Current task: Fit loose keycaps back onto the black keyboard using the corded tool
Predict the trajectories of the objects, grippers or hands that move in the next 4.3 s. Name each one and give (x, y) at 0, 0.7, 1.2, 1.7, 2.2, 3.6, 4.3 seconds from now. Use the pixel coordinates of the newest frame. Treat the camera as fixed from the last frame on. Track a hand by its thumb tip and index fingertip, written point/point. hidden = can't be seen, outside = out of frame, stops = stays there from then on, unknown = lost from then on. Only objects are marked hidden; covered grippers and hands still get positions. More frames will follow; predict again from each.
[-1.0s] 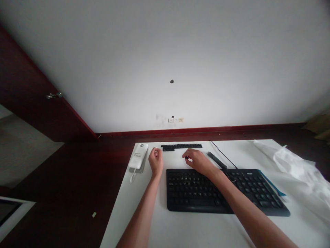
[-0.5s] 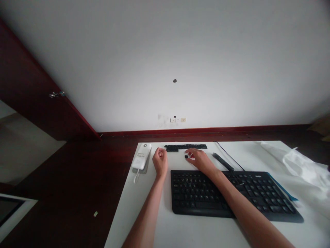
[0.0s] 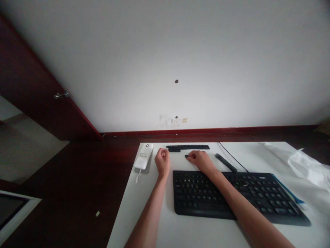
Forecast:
black keycap: (187, 156) (181, 151) stops
black keycap: hidden hidden hidden hidden hidden (192, 159) (185, 151)
right hand: (189, 157)/(189, 159) (184, 153)/(184, 154) (183, 152)/(184, 153) (184, 153)/(185, 153) (205, 186)/(203, 182) (194, 160)/(194, 159) (187, 153)/(187, 154)

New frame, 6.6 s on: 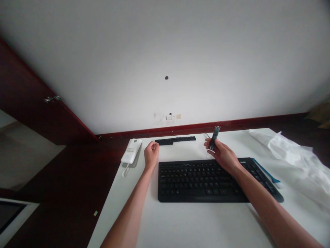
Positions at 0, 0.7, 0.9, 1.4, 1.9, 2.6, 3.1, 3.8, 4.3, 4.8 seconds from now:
dark grey keycap puller tool: (214, 138) (210, 139) (210, 140) (209, 139) (204, 142) (203, 145) (205, 147) stops
left hand: (158, 144)/(158, 149) (158, 144)/(158, 149) (158, 144)/(158, 149) (160, 145)/(160, 149) (190, 163)/(192, 156) (193, 165)/(196, 155) (192, 163)/(196, 156) (191, 163)/(195, 159) (188, 160)/(193, 158) (188, 159)/(192, 157)
right hand: (214, 138)/(207, 141) (210, 141)/(205, 141) (210, 141)/(206, 142) (211, 140)/(204, 141) (205, 142)/(199, 143) (199, 149)/(196, 148) (199, 150)/(197, 148) (198, 151)/(196, 149) stops

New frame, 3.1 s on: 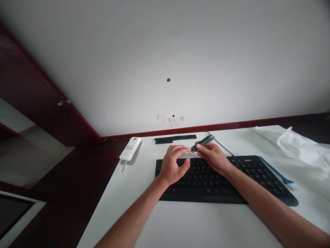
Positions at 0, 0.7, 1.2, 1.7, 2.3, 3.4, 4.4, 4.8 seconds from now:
dark grey keycap puller tool: (203, 143) (201, 143) (201, 144) (200, 144) (201, 144) (200, 144) (199, 142) (196, 144)
left hand: (188, 159)/(192, 151) (188, 159)/(192, 155) (185, 156)/(190, 153) (184, 154)/(189, 153) (186, 156)/(191, 154) (186, 156)/(191, 155) (183, 155)/(181, 160) (189, 173)/(186, 173)

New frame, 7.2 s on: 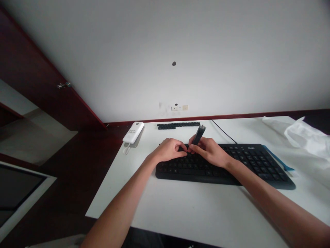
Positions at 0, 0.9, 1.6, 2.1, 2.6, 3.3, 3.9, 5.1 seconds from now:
dark grey keycap puller tool: (198, 136) (203, 141) (207, 135) (211, 130) (215, 126) (214, 127) (217, 126) (217, 126)
black keycap: hidden hidden hidden hidden (168, 139) (169, 137) (179, 133) (179, 129)
left hand: (187, 154)/(186, 153) (193, 158)/(189, 155) (194, 156)/(191, 154) (188, 148)/(187, 144) (168, 137)/(168, 138) (168, 140)/(168, 135) (177, 134)/(178, 133) (178, 131)/(179, 131)
right hand: (191, 146)/(189, 147) (194, 153)/(192, 153) (197, 145)/(195, 145) (198, 137)/(198, 138) (202, 131)/(201, 132) (202, 132)/(201, 133) (205, 130)/(204, 131) (205, 129)/(203, 131)

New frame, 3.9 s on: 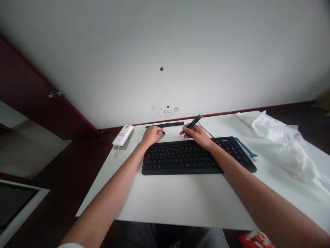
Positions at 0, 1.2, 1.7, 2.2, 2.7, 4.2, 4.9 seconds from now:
left hand: (163, 134)/(164, 133) (163, 131)/(165, 131) (163, 130)/(164, 130) (163, 130)/(164, 125) (163, 129)/(164, 124) (164, 131)/(167, 126) (171, 144)/(177, 151)
right hand: (183, 128)/(183, 129) (182, 127)/(183, 129) (182, 127)/(183, 129) (182, 127)/(183, 129) (181, 127)/(182, 129) (181, 128)/(182, 130) (178, 134)/(180, 137)

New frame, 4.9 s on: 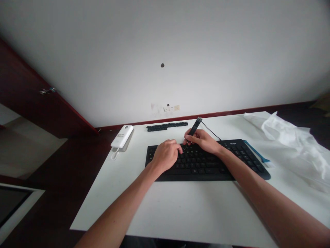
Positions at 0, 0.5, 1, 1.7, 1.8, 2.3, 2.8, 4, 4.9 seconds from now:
dark grey keycap puller tool: (195, 127) (191, 131) (190, 132) (190, 133) (190, 132) (189, 132) (189, 132) (186, 141) (203, 123)
left hand: (175, 147)/(182, 154) (175, 148)/(181, 155) (175, 148)/(181, 155) (173, 148)/(178, 155) (175, 149)/(178, 155) (178, 151)/(180, 156) (177, 153)/(181, 155) (182, 158)/(180, 154) (183, 159)/(180, 155)
right hand: (185, 137)/(186, 139) (182, 142)/(184, 144) (181, 144)/(182, 146) (180, 146)/(182, 148) (180, 146)/(182, 148) (180, 144)/(182, 146) (179, 144)/(182, 147) (179, 154)/(178, 154) (190, 130)/(190, 131)

